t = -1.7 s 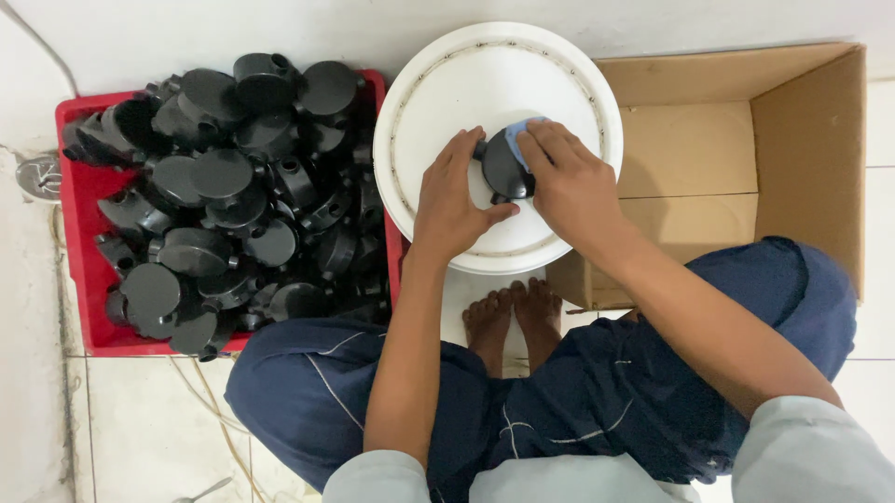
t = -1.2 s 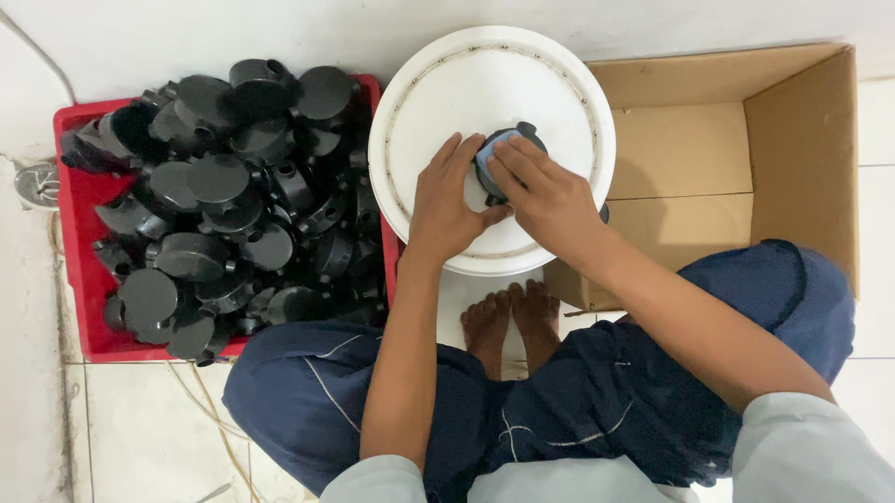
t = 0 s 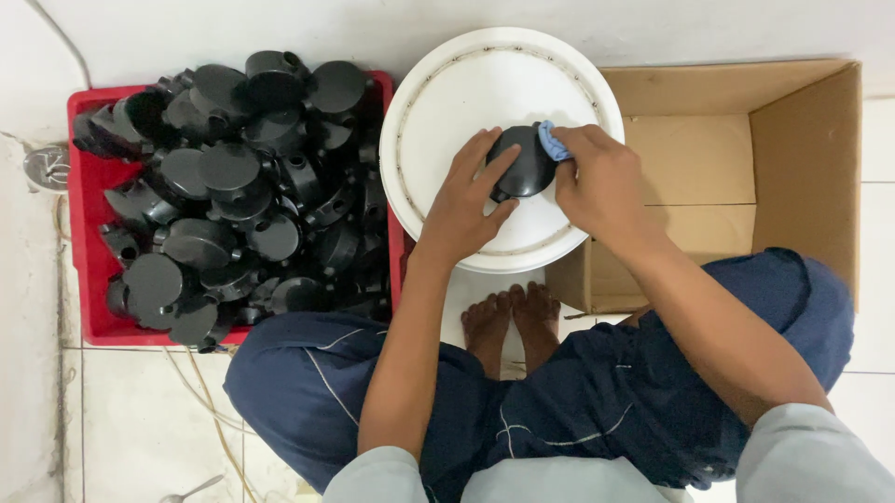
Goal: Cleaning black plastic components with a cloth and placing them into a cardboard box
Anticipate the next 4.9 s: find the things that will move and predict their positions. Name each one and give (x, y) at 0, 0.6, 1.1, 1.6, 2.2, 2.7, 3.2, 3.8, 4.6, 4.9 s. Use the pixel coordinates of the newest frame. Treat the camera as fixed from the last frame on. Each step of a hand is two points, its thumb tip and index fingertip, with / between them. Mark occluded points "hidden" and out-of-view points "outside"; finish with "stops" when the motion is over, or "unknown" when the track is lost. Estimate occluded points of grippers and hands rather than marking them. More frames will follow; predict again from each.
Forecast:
small blue cloth: (552, 141) (575, 144) (557, 150) (555, 151) (564, 150) (569, 147) (568, 146) (563, 147) (567, 164) (544, 175)
left hand: (514, 202)/(518, 148) (529, 188)/(507, 134) (511, 186)/(502, 143) (514, 181)/(499, 141) (526, 176)/(507, 139) stops
right hand: (571, 161)/(552, 136) (563, 158)/(567, 134) (559, 155)/(545, 129) (564, 161)/(547, 134) (571, 161)/(555, 134) (577, 159)/(561, 131) (575, 154)/(561, 130) (572, 165)/(559, 134) (582, 171)/(562, 153) (555, 184)/(531, 169)

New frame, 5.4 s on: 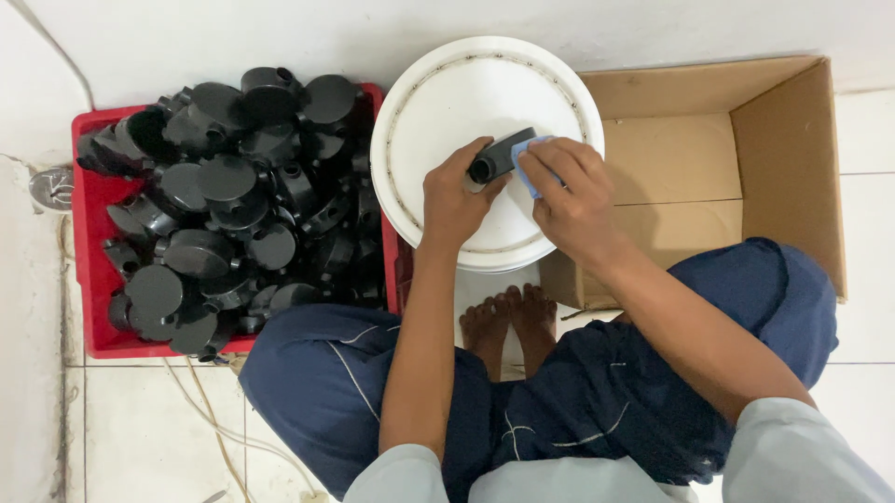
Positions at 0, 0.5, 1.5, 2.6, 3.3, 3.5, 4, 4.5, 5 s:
small blue cloth: (531, 162) (517, 141) (555, 146) (555, 155) (560, 155) (562, 152) (538, 169) (523, 150) (556, 141)
right hand: (542, 172)/(517, 157) (523, 154)/(504, 153) (560, 154)/(541, 129) (560, 161)/(555, 155) (564, 160)/(555, 152) (563, 157)/(552, 140) (549, 171)/(530, 155) (540, 148)/(513, 138) (557, 150)/(540, 127)

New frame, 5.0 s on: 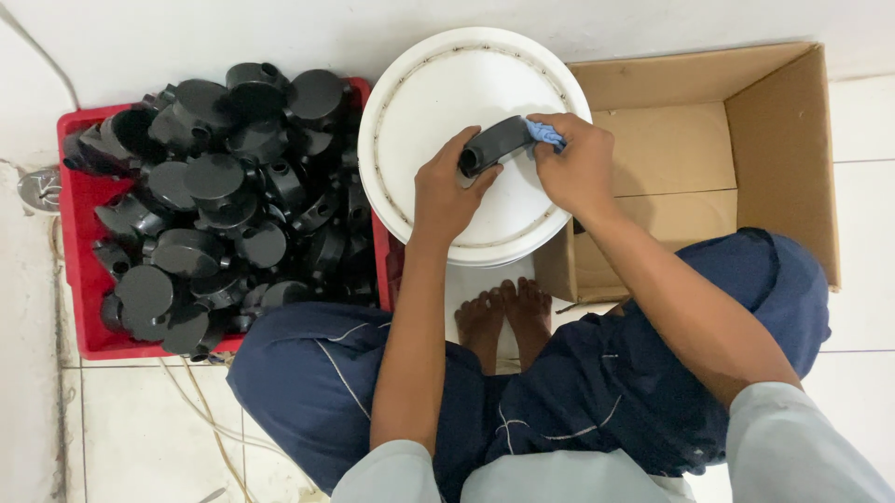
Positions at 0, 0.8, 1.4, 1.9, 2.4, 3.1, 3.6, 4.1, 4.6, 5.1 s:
small blue cloth: (544, 134) (529, 152) (538, 135) (518, 149) (516, 143) (518, 129) (521, 148) (531, 133) stops
left hand: (500, 169)/(477, 130) (487, 156)/(449, 112) (497, 163)/(469, 123) (503, 168)/(482, 134) stops
right hand: (546, 143)/(527, 120) (529, 158)/(518, 139) (554, 135)/(527, 114) (541, 155)/(506, 142) (535, 162)/(499, 142) (538, 146)/(498, 134) (528, 174)/(493, 164) (551, 150)/(525, 119) (551, 138)/(520, 115) (541, 153)/(502, 140)

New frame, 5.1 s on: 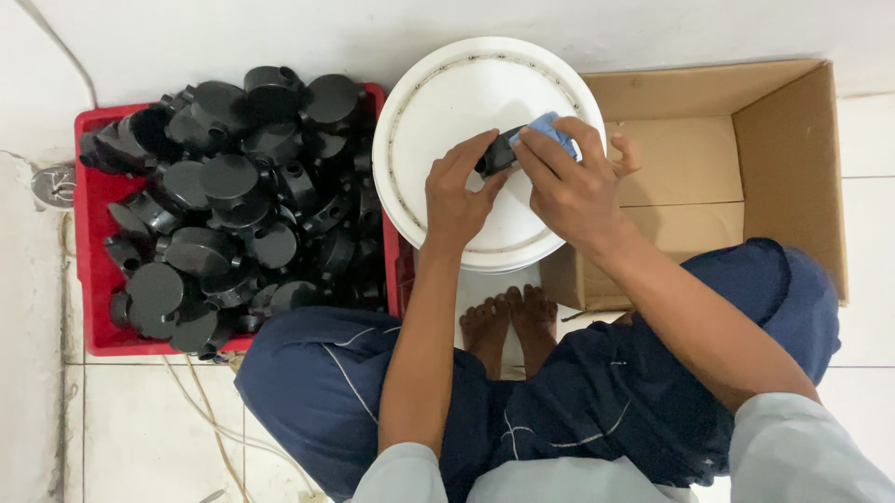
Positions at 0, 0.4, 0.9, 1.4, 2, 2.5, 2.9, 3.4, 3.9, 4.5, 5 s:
black round plastic junction box: (505, 151) (508, 150) (511, 149) (508, 159) (513, 149) (525, 170) (525, 172) (526, 164) (522, 163) (523, 165) (528, 171)
small blue cloth: (545, 136) (550, 144) (534, 154) (542, 147) (554, 177) (572, 144) (561, 162) (568, 185) (560, 182) (573, 171) (586, 166)
left hand: (509, 171)/(497, 133) (510, 171)/(497, 134) (511, 173)/(496, 135) (515, 174)/(505, 141) (511, 172)/(498, 127) (527, 186)/(523, 148) (534, 186)/(526, 149) (530, 180)/(520, 143) (530, 180)/(519, 142) (531, 180)/(522, 144) (537, 187)/(531, 152)
right hand: (556, 160)/(518, 146) (552, 168)/(518, 159) (543, 184)/(509, 164) (551, 176)/(507, 166) (568, 181)/(538, 165) (581, 152)/(554, 135) (579, 151)/(552, 158) (580, 188)/(561, 179) (555, 192)/(543, 173) (572, 175)/(559, 149) (574, 173)/(576, 176)

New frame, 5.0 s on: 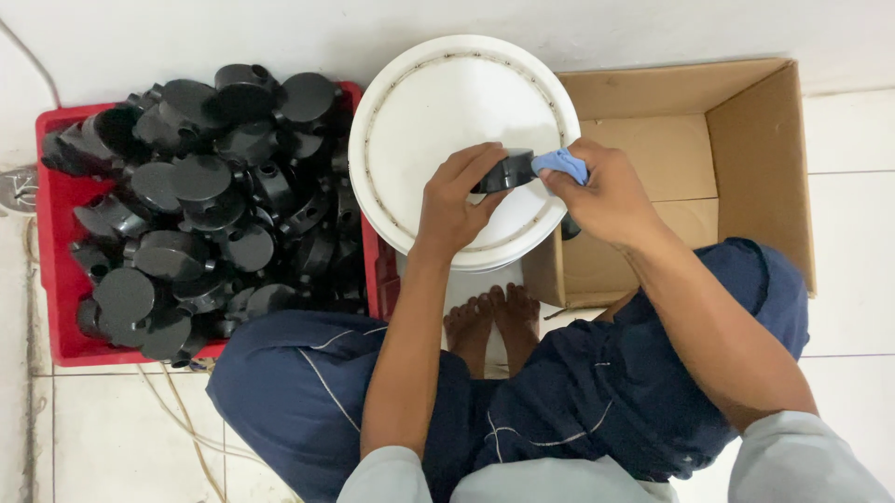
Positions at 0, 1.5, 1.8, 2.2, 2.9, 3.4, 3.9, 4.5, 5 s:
black round plastic junction box: (503, 170) (490, 158) (456, 139) (466, 143) (507, 149) (509, 152) (502, 162) (501, 161) (506, 167)
small blue cloth: (561, 165) (549, 184) (515, 206) (548, 177) (539, 161) (532, 170) (580, 135) (550, 171) (560, 172)
left hand: (513, 187)/(506, 152) (514, 182)/(482, 160) (488, 155)/(430, 122) (479, 162)/(439, 118) (509, 185)/(497, 125) (507, 188)/(503, 128) (495, 182)/(499, 141) (506, 172)/(503, 137) (513, 179)/(523, 152)
right hand: (549, 172)/(551, 175) (520, 162)/(528, 164) (509, 211)/(509, 203) (527, 180)/(521, 164) (541, 161)/(515, 150) (533, 180)/(508, 159) (566, 146)/(582, 115) (539, 169)/(537, 159) (552, 173)/(553, 191)

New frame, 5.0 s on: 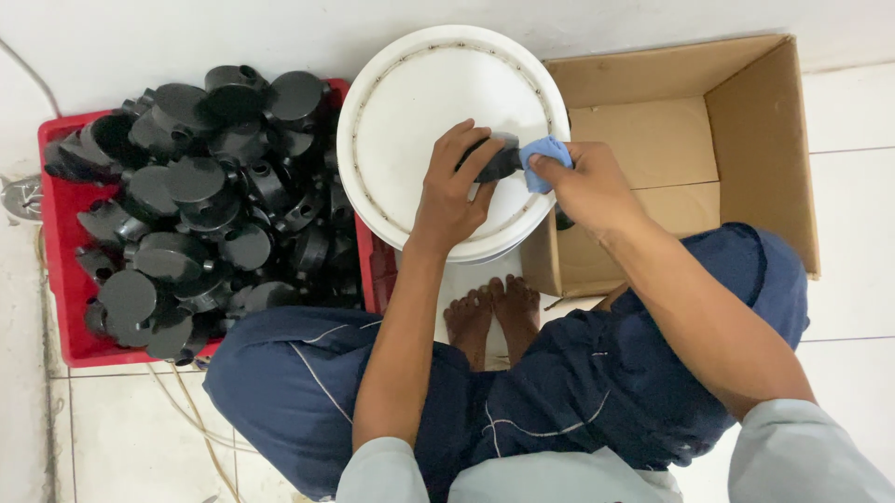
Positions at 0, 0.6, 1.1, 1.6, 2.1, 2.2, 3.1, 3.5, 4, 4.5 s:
black round plastic junction box: (489, 158) (477, 148) (478, 141) (479, 156) (458, 147) (462, 154) (487, 152) (479, 153) (481, 147) (487, 166)
small blue cloth: (544, 161) (518, 172) (540, 164) (534, 162) (514, 191) (496, 208) (546, 148) (527, 170) (544, 161) (543, 160)
left hand: (498, 169)/(504, 141) (499, 171)/(460, 106) (501, 161)/(476, 123) (508, 178)/(468, 117) (421, 136)/(442, 132) (423, 135)/(442, 119) (517, 186)/(484, 115) (506, 175)/(482, 121) (489, 156)/(483, 120) (515, 189)/(488, 134)
right hand: (537, 162)/(538, 180) (507, 162)/(506, 155) (510, 145)/(520, 149) (544, 175)/(515, 177) (503, 201)/(494, 188) (495, 212)/(478, 205) (530, 145)/(528, 149) (534, 173)/(506, 152) (525, 148)/(533, 159) (543, 166)/(518, 160)

